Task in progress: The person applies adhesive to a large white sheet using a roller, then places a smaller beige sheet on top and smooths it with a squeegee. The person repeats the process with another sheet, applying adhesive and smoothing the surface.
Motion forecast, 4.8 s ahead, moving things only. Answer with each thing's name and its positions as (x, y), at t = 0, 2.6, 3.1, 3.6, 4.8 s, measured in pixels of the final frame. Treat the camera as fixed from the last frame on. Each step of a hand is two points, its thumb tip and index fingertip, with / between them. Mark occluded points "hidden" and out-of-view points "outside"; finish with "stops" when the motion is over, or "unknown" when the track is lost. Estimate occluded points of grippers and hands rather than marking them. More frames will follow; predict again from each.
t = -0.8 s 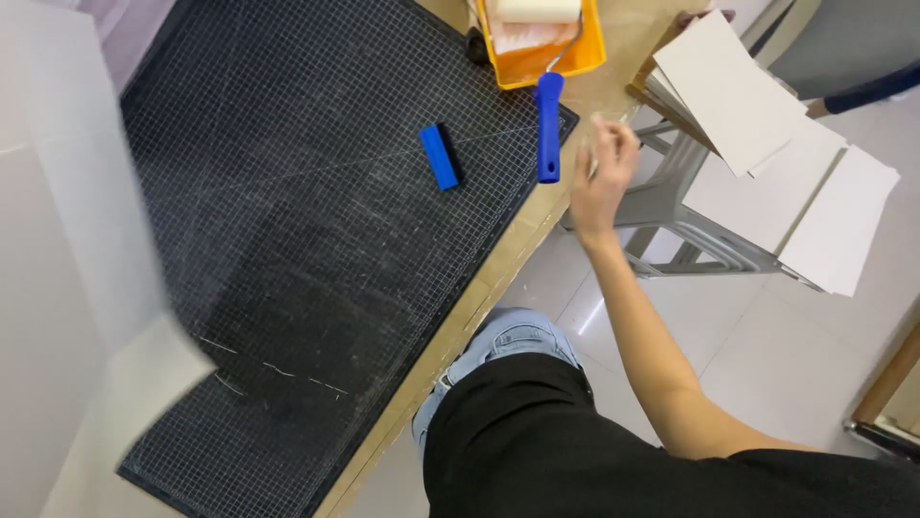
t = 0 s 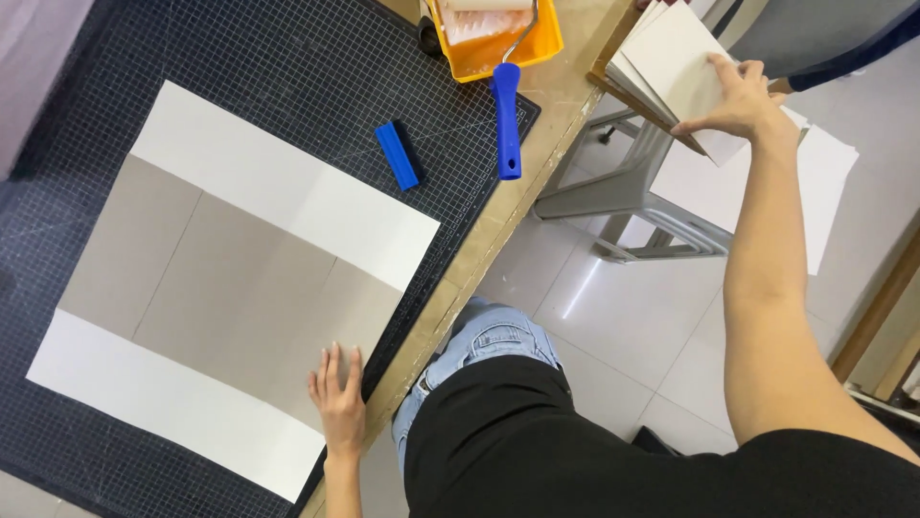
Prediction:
small beige cardboard panel: (690, 79) (220, 355) (258, 282) (289, 275) (295, 268)
small beige cardboard panel: hidden (165, 321) (248, 336) (268, 327) (263, 325)
glue roller with blue handle: (506, 81) (506, 81) hidden hidden (513, 36)
left hand: (341, 382)/(352, 351) (295, 371)/(279, 354) (242, 386)/(202, 390) (351, 347)/(274, 342) (337, 340)/(310, 322)
right hand: (674, 134)/(708, 58) (274, 416)/(239, 345) (260, 329)/(259, 252) (300, 315)/(284, 246) (509, 73)/(528, 23)

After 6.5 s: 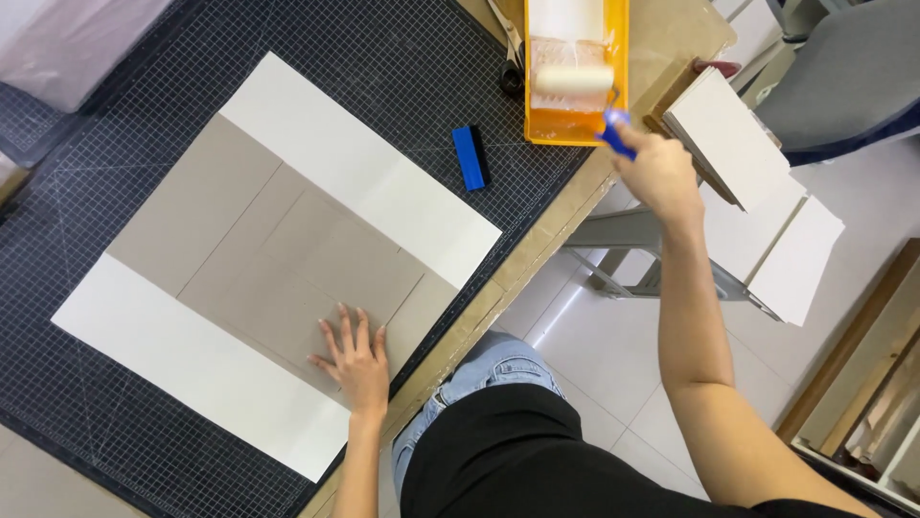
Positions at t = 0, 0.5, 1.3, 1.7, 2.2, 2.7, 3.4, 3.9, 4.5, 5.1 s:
glue roller with blue handle: (617, 125) (598, 87) (596, 60) (383, 347) (302, 372) (304, 421) (270, 417) (325, 438) (346, 335) (296, 298)
left hand: (383, 328)/(365, 312) (381, 331)/(362, 315) (380, 355)/(370, 311) (420, 341)/(386, 321) (429, 345)/(384, 327) (432, 346)/(384, 326) (430, 340)/(401, 316) (439, 345)/(405, 320) (438, 343)/(388, 323) (428, 340)/(378, 329)
right hand: (613, 160)/(615, 128) (612, 105)/(601, 96) (609, 65)/(611, 51) (426, 363)/(403, 329) (329, 372)/(316, 343) (348, 423)/(343, 386) (306, 417)/(298, 383) (367, 440)/(362, 403) (376, 338)/(359, 313) (329, 297)/(316, 273)

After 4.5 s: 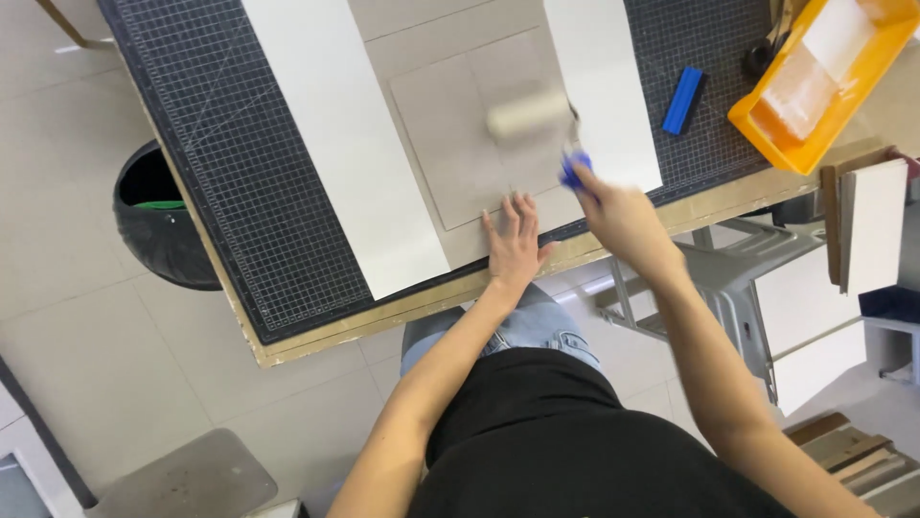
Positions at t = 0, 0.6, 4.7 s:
glue roller with blue handle: (575, 167) (568, 100) (482, 181)
right hand: (574, 192)/(564, 163) (573, 125)/(561, 98) (483, 219)/(474, 181)

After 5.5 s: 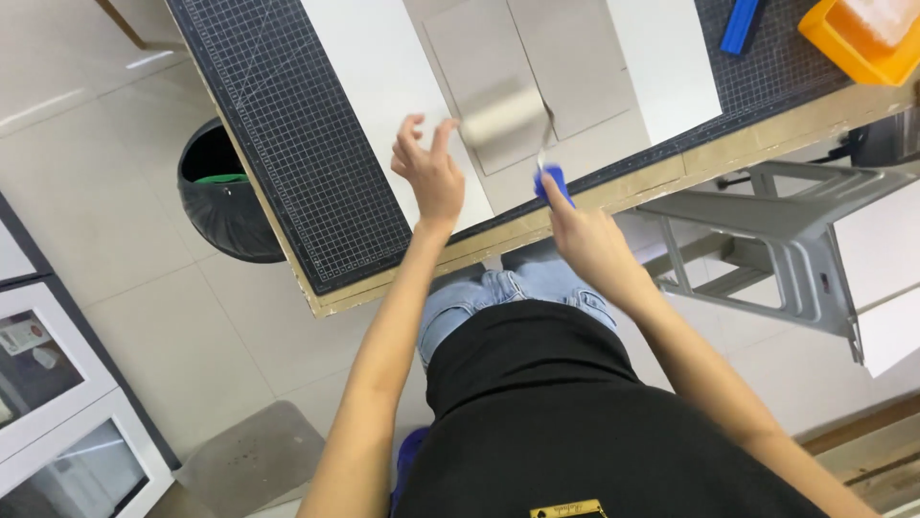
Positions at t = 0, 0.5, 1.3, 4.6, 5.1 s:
small beige cardboard panel: (572, 53) (572, 53) (572, 53) outside (673, 31)
glue roller with blue handle: (549, 178) (554, 41) (618, 77) (899, 7) (899, 7)
left hand: (436, 153)/(455, 128) (467, 156)/(470, 125) (466, 165)/(474, 125) (661, 91)/outside (567, 80)/(674, 2)
right hand: (553, 213)/(541, 174) (563, 81)/(552, 46) (635, 105)/(623, 71) outside (712, 111)/(718, 19)

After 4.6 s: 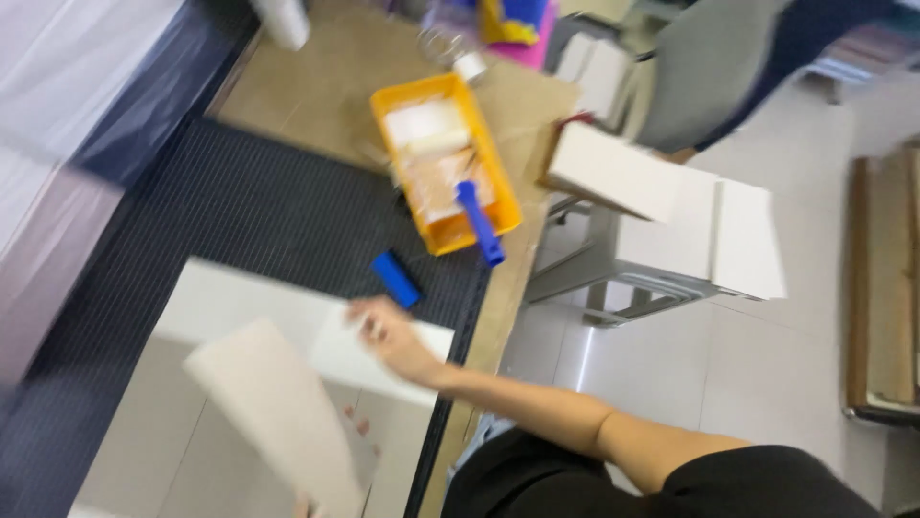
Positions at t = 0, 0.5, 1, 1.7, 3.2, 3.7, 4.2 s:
small beige cardboard panel: (280, 410) (354, 394) (302, 330) (299, 331) (334, 339) (333, 337) (325, 336)
left hand: (358, 486)/(290, 417) (315, 496)/(321, 398) (247, 382)/(225, 363) (258, 367)/(232, 350) unknown
right hand: (356, 333)/(346, 318) (427, 398)/(362, 366) (351, 392)/(335, 341) (344, 392)/(330, 342) (347, 370)/(337, 336) stops

